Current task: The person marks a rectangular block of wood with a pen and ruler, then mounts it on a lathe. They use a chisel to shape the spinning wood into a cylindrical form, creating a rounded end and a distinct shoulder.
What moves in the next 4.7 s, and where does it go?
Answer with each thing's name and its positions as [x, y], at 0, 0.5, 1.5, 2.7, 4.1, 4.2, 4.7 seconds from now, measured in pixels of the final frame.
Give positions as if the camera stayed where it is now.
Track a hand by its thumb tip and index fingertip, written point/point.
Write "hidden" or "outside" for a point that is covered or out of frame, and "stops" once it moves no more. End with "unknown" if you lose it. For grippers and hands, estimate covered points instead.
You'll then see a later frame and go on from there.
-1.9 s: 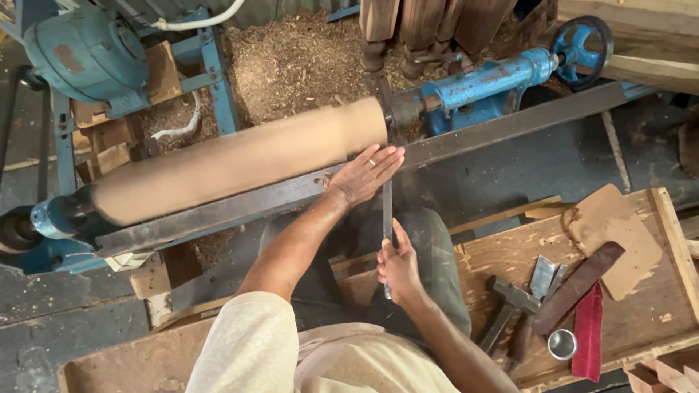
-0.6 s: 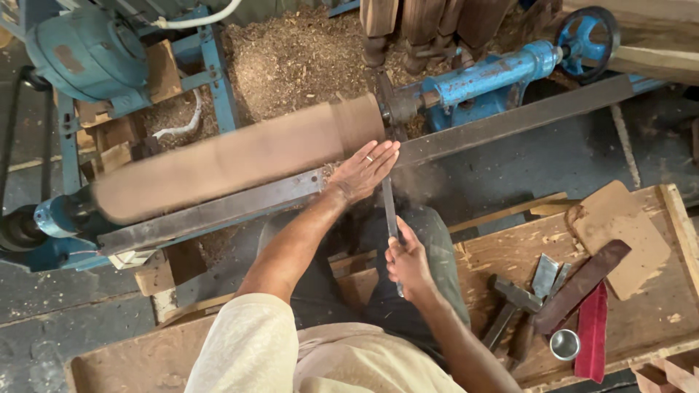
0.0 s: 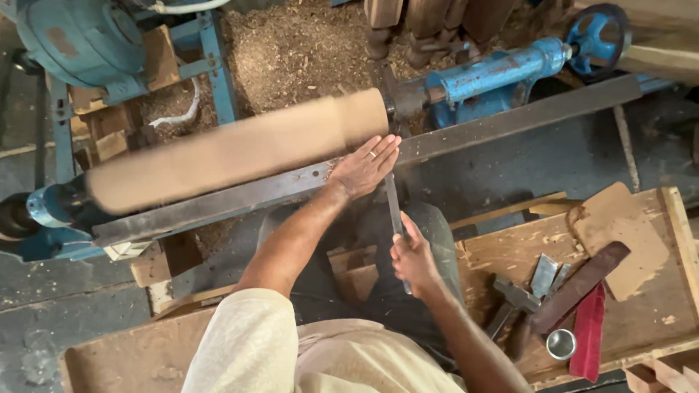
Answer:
left hand: [382, 170]/[396, 147] [384, 171]/[395, 147] [388, 173]/[407, 149] [376, 176]/[387, 155] [374, 175]/[390, 152] [375, 175]/[390, 153] [371, 176]/[381, 155]
right hand: [395, 238]/[399, 214] [418, 232]/[417, 209] [394, 239]/[405, 213] [400, 238]/[402, 214] [390, 238]/[395, 216] stops

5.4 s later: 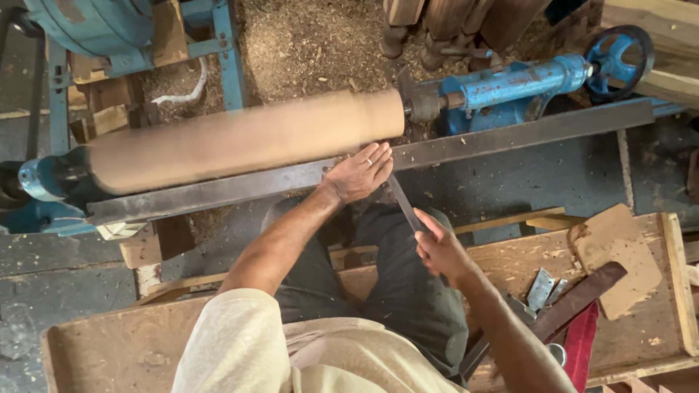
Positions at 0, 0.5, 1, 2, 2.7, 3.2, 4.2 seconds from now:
long flat steel chisel: [406, 207] [404, 207] [394, 208] [403, 208] [390, 215] [364, 217] [390, 222]
left hand: [381, 177]/[388, 157] [378, 178]/[385, 158] [376, 179]/[386, 159] [379, 180]/[389, 160] [377, 181]/[390, 162] [403, 247]/[426, 229] [365, 189]/[377, 171]
right hand: [416, 236]/[414, 211] [416, 235]/[412, 211] [401, 240]/[402, 217] [416, 234]/[412, 210] [392, 243]/[395, 221] [383, 258]/[391, 233] [398, 247]/[397, 224]

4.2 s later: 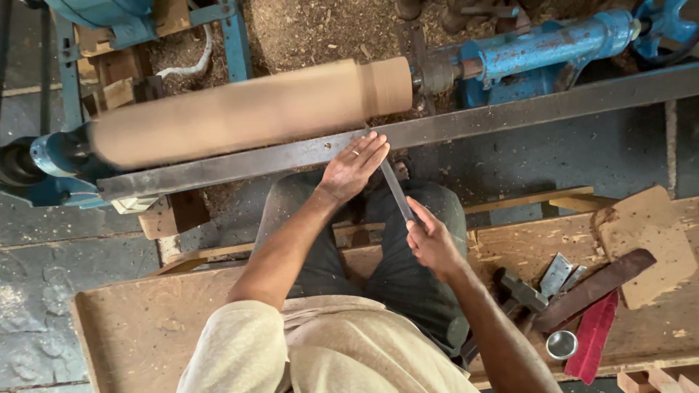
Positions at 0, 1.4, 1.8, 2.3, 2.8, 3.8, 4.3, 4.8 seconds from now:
long flat steel chisel: [400, 199] [395, 193] [386, 198] [390, 197] [403, 194] [386, 193] [397, 191] [398, 191]
right hand: [408, 225]/[408, 201] [399, 220]/[401, 196] [385, 224]/[390, 200] [390, 223]/[395, 199] [411, 220]/[409, 194] [381, 223]/[390, 200] [398, 222]/[404, 197] [400, 222]/[406, 198]

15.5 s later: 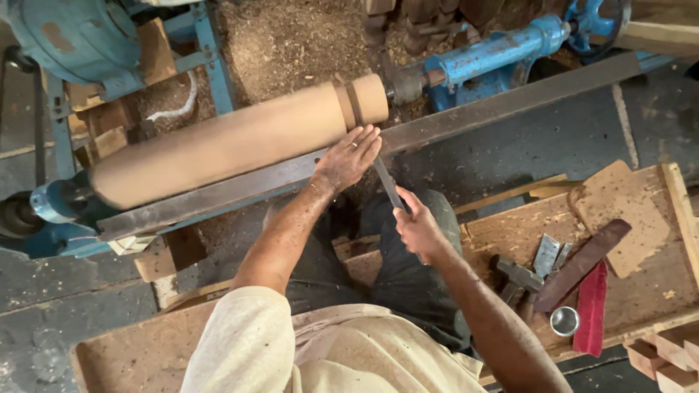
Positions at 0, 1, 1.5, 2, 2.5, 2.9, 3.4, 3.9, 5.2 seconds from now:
long flat steel chisel: [392, 191] [379, 195] [386, 191] [426, 195] [359, 224] [418, 187] [406, 192] [408, 188] [399, 191]
left hand: [367, 159]/[377, 137] [370, 161]/[377, 138] [368, 159]/[377, 135] [378, 207]/[372, 176] [389, 234]/[379, 221] [414, 192]/[415, 191] [386, 166]/[400, 145] [385, 159]/[396, 136] [382, 156]/[394, 132]
right hand: [395, 212]/[393, 191] [379, 216]/[382, 196] [388, 212]/[388, 191] [413, 221]/[420, 199] [407, 242]/[397, 219] [416, 224]/[413, 214] [412, 215]/[410, 196] [414, 207]/[412, 190] [399, 205]/[398, 188]

